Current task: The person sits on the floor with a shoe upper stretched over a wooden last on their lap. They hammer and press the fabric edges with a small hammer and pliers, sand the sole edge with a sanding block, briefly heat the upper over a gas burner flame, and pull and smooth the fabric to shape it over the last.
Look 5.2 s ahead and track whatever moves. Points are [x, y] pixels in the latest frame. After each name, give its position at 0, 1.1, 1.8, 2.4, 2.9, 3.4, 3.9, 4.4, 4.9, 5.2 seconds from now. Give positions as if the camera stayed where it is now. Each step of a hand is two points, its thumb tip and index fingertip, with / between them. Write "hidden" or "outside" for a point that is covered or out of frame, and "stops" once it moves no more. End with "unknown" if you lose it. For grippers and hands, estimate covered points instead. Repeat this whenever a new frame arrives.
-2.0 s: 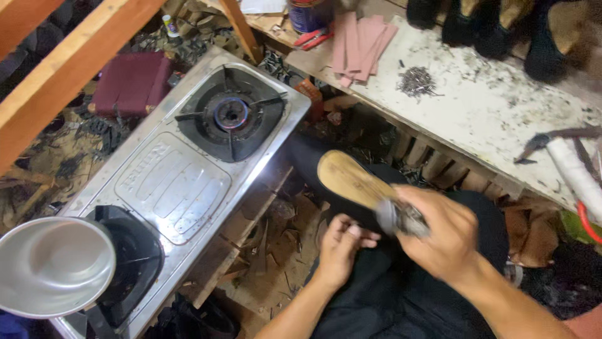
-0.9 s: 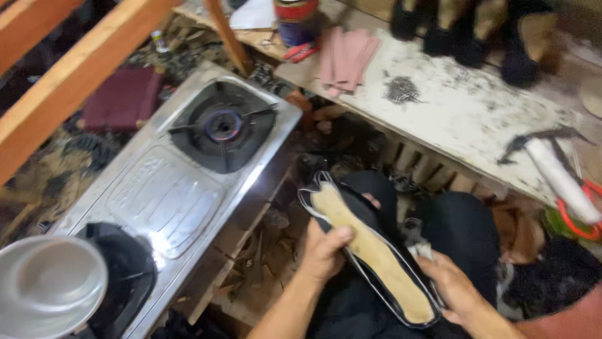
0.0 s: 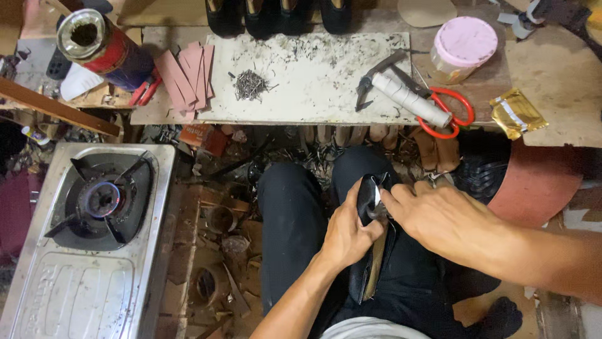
black shoe upper on a wooden last: [369, 245] [365, 246] [366, 247] [369, 250] [373, 251] [375, 256] [369, 257] stops
pliers with white-wrapped handles: [390, 212] [398, 220] [400, 221] [403, 221] [409, 221] [414, 216] [408, 221] [404, 225] [397, 232] [400, 228]
left hand: [380, 223]/[365, 178] [376, 222]/[368, 181] [374, 211]/[371, 181] [376, 213]/[374, 185] [379, 212]/[381, 189] [385, 216]/[378, 192] [379, 217]/[375, 195] [375, 214]/[371, 195] stops
right hand: [414, 219]/[385, 189] [425, 229]/[393, 196] [425, 231]/[395, 194] [427, 237]/[400, 197] [432, 238]/[406, 199] [437, 233]/[410, 199] [420, 239]/[397, 201] [414, 241]/[398, 202] [407, 244]/[397, 205] [409, 243]/[398, 204]

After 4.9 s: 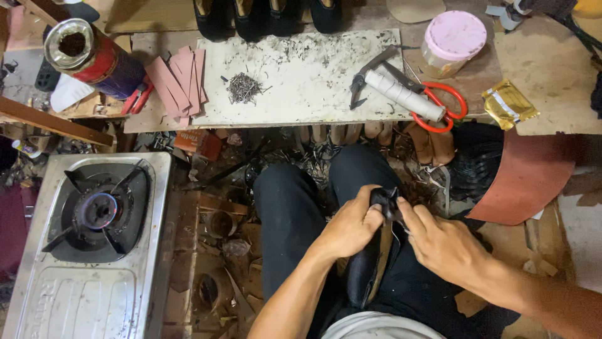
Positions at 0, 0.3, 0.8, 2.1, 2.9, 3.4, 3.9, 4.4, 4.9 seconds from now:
black shoe upper on a wooden last: [372, 250] [373, 251] [369, 253] [383, 275] [374, 272] [363, 260] [355, 233] [343, 222] [345, 226]
pliers with white-wrapped handles: [403, 223] [406, 218] [403, 221] [416, 243] [389, 254] [386, 303] [386, 280] stops
hammer with white-wrapped handle: [393, 89] [393, 89] [393, 89] [393, 89] [393, 89] [393, 89] [384, 78] [373, 185] [387, 194]
left hand: [378, 207]/[378, 188] [378, 208]/[373, 190] [375, 208]/[368, 191] [390, 235]/[381, 207] [374, 221]/[380, 219] [350, 210]/[352, 199] [342, 183]/[342, 173] [333, 179]/[330, 162] [337, 182]/[332, 164]
right hand: [413, 234]/[401, 197] [416, 234]/[402, 195] [409, 239]/[395, 195] [424, 269]/[413, 232] [398, 270]/[396, 235] [385, 315]/[384, 271] [386, 98]/[392, 69] [367, 190]/[370, 173] [371, 206]/[374, 195]

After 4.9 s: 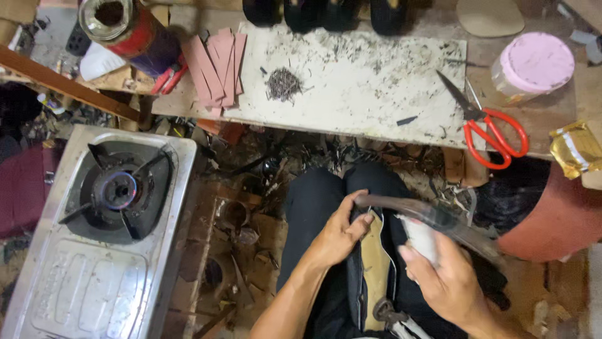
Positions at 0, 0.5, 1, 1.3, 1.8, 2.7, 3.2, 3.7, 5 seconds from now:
black shoe upper on a wooden last: [373, 266] [370, 263] [371, 263] [372, 264] [368, 267] [372, 269] [376, 281] [367, 291] [28, 261]
pliers with white-wrapped handles: [401, 324] [401, 324] [401, 324] [401, 324] [401, 324] [401, 324] [401, 324] [401, 324] [413, 285]
hammer with white-wrapped handle: [422, 237] [414, 229] [464, 279] [440, 297] [405, 251] [476, 269] [446, 151] [425, 120] [425, 120]
left hand: [372, 218]/[367, 194] [336, 190]/[369, 195] [333, 188]/[372, 195] [322, 189]/[373, 193] [325, 192]/[371, 195] [329, 191]/[372, 196] [363, 220]/[368, 204] [374, 283]/[358, 231] [108, 208]/[86, 177]
right hand: [405, 252]/[409, 237] [411, 255]/[412, 233] [410, 266]/[410, 251] [398, 270]/[395, 246] [400, 278]/[399, 252] [433, 278]/[428, 263] [438, 182]/[450, 148] [418, 193]/[421, 165] [392, 283]/[385, 253]

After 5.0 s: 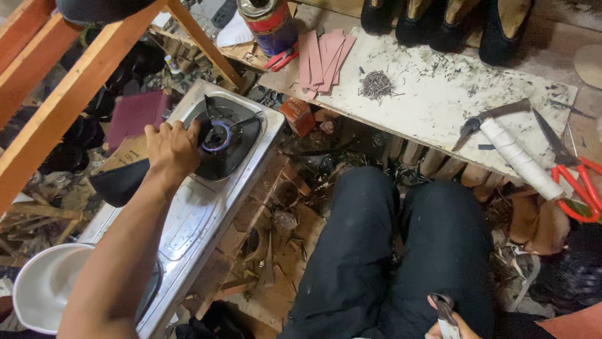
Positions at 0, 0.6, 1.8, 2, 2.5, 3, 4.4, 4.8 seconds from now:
black shoe upper on a wooden last: [146, 165] [408, 316] [428, 261] [411, 249] [406, 263] [427, 296] [416, 292] [412, 280]
pliers with white-wrapped handles: [446, 320] outside [477, 303] [451, 283] [432, 307] outside outside [443, 322]
left hand: [207, 147]/[201, 118] [420, 321]/[416, 250] [429, 286]/[427, 221] [399, 252]/[403, 208] [406, 261]/[413, 232] [436, 320]/[430, 263] [409, 299]/[429, 253] [403, 280]/[418, 245]
right hand: [422, 311]/[422, 281] outside [471, 307]/[463, 249] [452, 288]/[439, 232] [432, 303]/[437, 257] outside/[467, 298] outside/[436, 299] [448, 318]/[438, 270]

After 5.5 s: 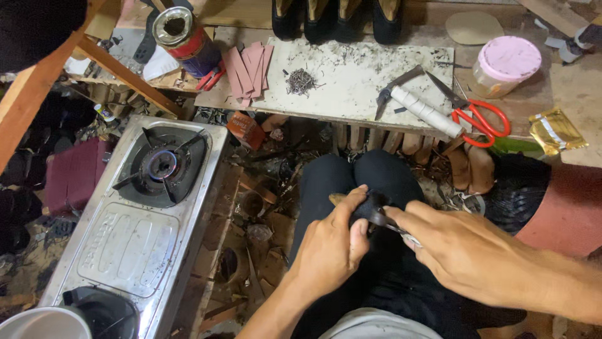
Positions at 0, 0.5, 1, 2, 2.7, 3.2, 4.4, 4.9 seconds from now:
black shoe upper on a wooden last: [360, 211] [364, 217] [367, 224] [354, 227] [352, 229] [352, 236] [343, 223] [339, 241]
pliers with white-wrapped handles: [401, 232] [380, 235] [376, 248] [381, 271] [379, 286] [372, 305] [403, 283] [377, 295]
left hand: [362, 224]/[357, 193] [352, 220]/[355, 191] [353, 230]/[355, 202] [347, 252]/[348, 224] [340, 264]/[346, 237] [339, 275]/[344, 244] [311, 237]/[320, 226] [325, 193]/[323, 196]
right hand: [417, 251]/[388, 214] [391, 245]/[375, 205] [387, 263]/[376, 229] [381, 283]/[369, 250] [370, 297]/[361, 268] [373, 315]/[359, 314] [359, 276]/[355, 267] [389, 236]/[390, 218]

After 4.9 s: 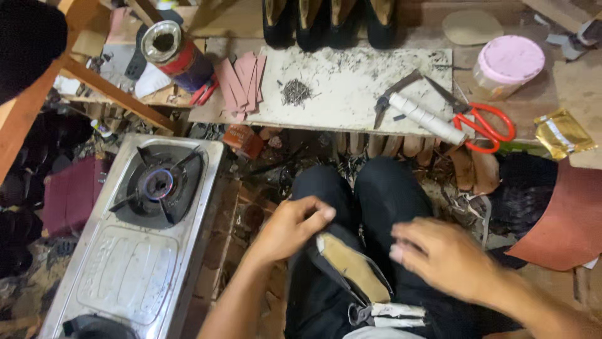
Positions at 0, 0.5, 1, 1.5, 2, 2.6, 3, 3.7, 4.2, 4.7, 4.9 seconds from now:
black shoe upper on a wooden last: [346, 262] [377, 232] [372, 236] [375, 236] [372, 226] [373, 222] [372, 223] [374, 226] [374, 234] [368, 240] [370, 237]
hammer with white-wrapped handle: [417, 113] [410, 103] [422, 240] [492, 230] [456, 207] [431, 174] [461, 153] [458, 203] [434, 140] [414, 140] [426, 182]
left hand: [329, 212]/[327, 214] [379, 160]/[388, 166] [373, 166]/[381, 171] [374, 172]/[381, 174] [346, 155]/[378, 169] [347, 153]/[381, 169] [346, 155]/[380, 169] [348, 157]/[380, 171] [363, 178]/[380, 175] [363, 196]/[369, 182] [366, 192]/[371, 179]
right hand: [399, 254]/[399, 234] [404, 107]/[403, 78] [428, 249]/[437, 225] [443, 232]/[441, 225] [423, 214]/[426, 200] [428, 188]/[429, 175] [430, 168]/[429, 151] [428, 206]/[432, 192] [427, 160]/[439, 133] [401, 154]/[407, 135] [418, 197]/[418, 173]

